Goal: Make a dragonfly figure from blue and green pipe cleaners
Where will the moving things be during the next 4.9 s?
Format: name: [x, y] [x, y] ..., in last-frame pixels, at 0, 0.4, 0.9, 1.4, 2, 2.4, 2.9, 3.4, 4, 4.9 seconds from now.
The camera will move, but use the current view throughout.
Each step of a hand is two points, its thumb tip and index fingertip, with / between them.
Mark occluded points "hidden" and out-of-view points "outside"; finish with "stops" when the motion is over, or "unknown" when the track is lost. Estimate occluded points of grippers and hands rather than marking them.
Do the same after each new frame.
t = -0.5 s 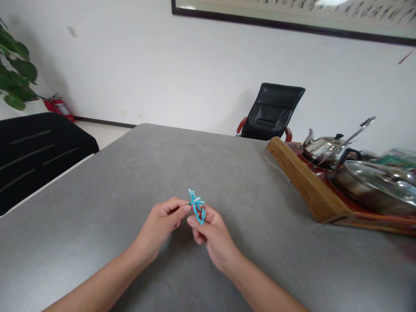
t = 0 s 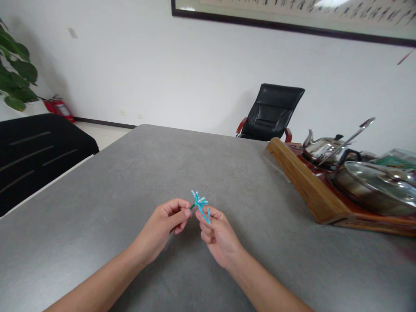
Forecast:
blue and white craft figure with green stem: [198, 205] [200, 208] [206, 241] [202, 241] [199, 227] [199, 229] [197, 212] [197, 210] [197, 209] [192, 199]
left hand: [192, 210]/[193, 212] [192, 210]/[192, 215] [196, 237]/[197, 243] [192, 234]/[194, 243] [188, 223]/[190, 231] [187, 225]/[193, 232] [186, 214]/[193, 218] [187, 213]/[194, 215] [185, 211]/[192, 213] [184, 204]/[188, 204]
right hand: [198, 214]/[201, 217] [199, 217]/[199, 218] [202, 221]/[204, 223] [199, 225]/[200, 229] [202, 215]/[200, 220] [199, 218]/[197, 224] [203, 225]/[201, 227] [203, 227]/[202, 229] [204, 226]/[204, 229] [185, 233]/[188, 215]

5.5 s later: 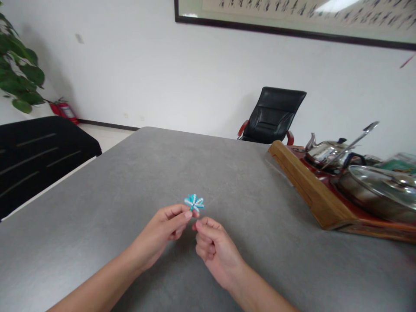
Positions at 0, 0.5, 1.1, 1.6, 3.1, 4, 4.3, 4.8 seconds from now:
blue and white craft figure with green stem: [194, 205] [187, 203] [185, 198] [173, 185] [191, 202] [190, 194] [189, 194] [193, 198]
left hand: [194, 211]/[196, 220] [189, 210]/[189, 215] [183, 203]/[181, 208] [175, 193]/[175, 199] [188, 207]/[189, 210] [186, 203]/[188, 205] [186, 203]/[188, 207] [188, 206]/[190, 208]
right hand: [198, 223]/[198, 229] [200, 222]/[201, 230] [205, 219]/[208, 228] [230, 207]/[233, 214] [193, 210]/[194, 215] [198, 209]/[200, 213] [193, 218]/[192, 204] [193, 207]/[193, 214]

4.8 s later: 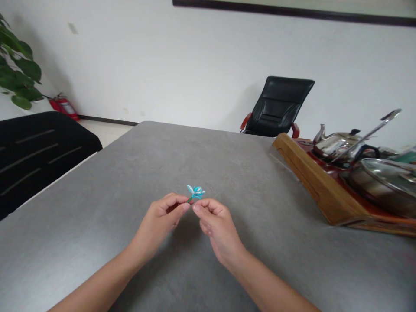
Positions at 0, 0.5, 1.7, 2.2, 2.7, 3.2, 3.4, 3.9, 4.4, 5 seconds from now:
blue and white craft figure with green stem: [195, 194] [197, 194] [196, 195] [197, 194] [197, 195] [202, 197] [203, 197] [204, 194] [204, 193] [205, 198]
left hand: [190, 203]/[192, 204] [190, 202]/[189, 207] [190, 203]/[189, 213] [190, 202]/[188, 216] [191, 204]/[189, 219] [196, 209]/[193, 213] [193, 207]/[189, 215] [191, 205]/[189, 216] [191, 205]/[187, 217] [190, 207]/[191, 218]

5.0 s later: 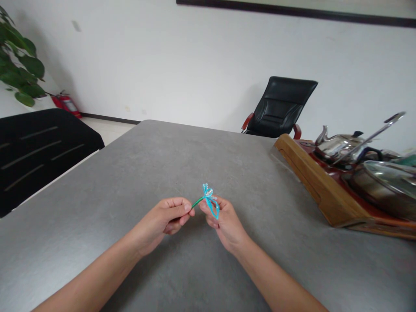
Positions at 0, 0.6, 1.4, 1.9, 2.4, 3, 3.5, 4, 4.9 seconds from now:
blue and white craft figure with green stem: [207, 197] [213, 219] [211, 234] [207, 227] [203, 205] [198, 197] [199, 196] [206, 211] [206, 242]
left hand: [192, 205]/[192, 216] [196, 219]/[193, 233] [193, 231]/[191, 243] [194, 223]/[188, 236] [189, 210]/[187, 220] [184, 202]/[181, 212] [184, 202]/[182, 212] [189, 211]/[187, 223] [185, 235]/[186, 247]
right hand: [200, 204]/[204, 211] [198, 212]/[200, 216] [204, 209]/[203, 212] [205, 210]/[202, 215] [204, 215]/[200, 219] [204, 221]/[201, 229] [200, 218]/[201, 222] [202, 220]/[207, 222] [203, 208]/[204, 215]

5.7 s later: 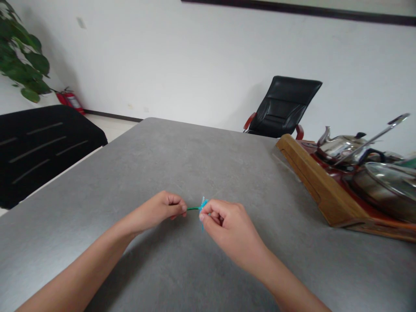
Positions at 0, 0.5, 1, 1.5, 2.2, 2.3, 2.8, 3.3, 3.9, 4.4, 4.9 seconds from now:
blue and white craft figure with green stem: [202, 205] [198, 191] [204, 199] [208, 226] [205, 232] [204, 229] [202, 218] [197, 191] [199, 188] [206, 207] [206, 231]
left hand: [187, 209]/[185, 220] [184, 195]/[182, 205] [187, 201]/[184, 212] [188, 223]/[186, 233] [187, 226]/[186, 237] [187, 224]/[186, 236] [188, 214]/[185, 224] [185, 196]/[183, 204] [184, 195]/[184, 204] [190, 207]/[188, 219] [187, 225]/[186, 237]
right hand: [204, 216]/[204, 226] [203, 216]/[203, 224] [199, 213]/[205, 214] [202, 208]/[203, 212] [205, 205]/[203, 211] [206, 205]/[204, 212] [206, 210]/[204, 219] [203, 212]/[201, 221] [197, 209]/[201, 213] [204, 208]/[204, 210] [201, 207]/[200, 211]

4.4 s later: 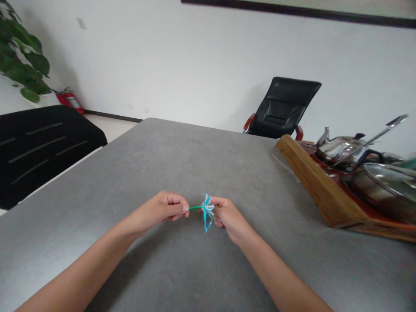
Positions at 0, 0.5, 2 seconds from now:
blue and white craft figure with green stem: [206, 207] [206, 232] [197, 191]
left hand: [190, 208]/[188, 219] [187, 226]/[186, 237] [183, 196]/[182, 204]
right hand: [204, 208]/[204, 211] [201, 208]/[200, 212] [198, 211]/[198, 218]

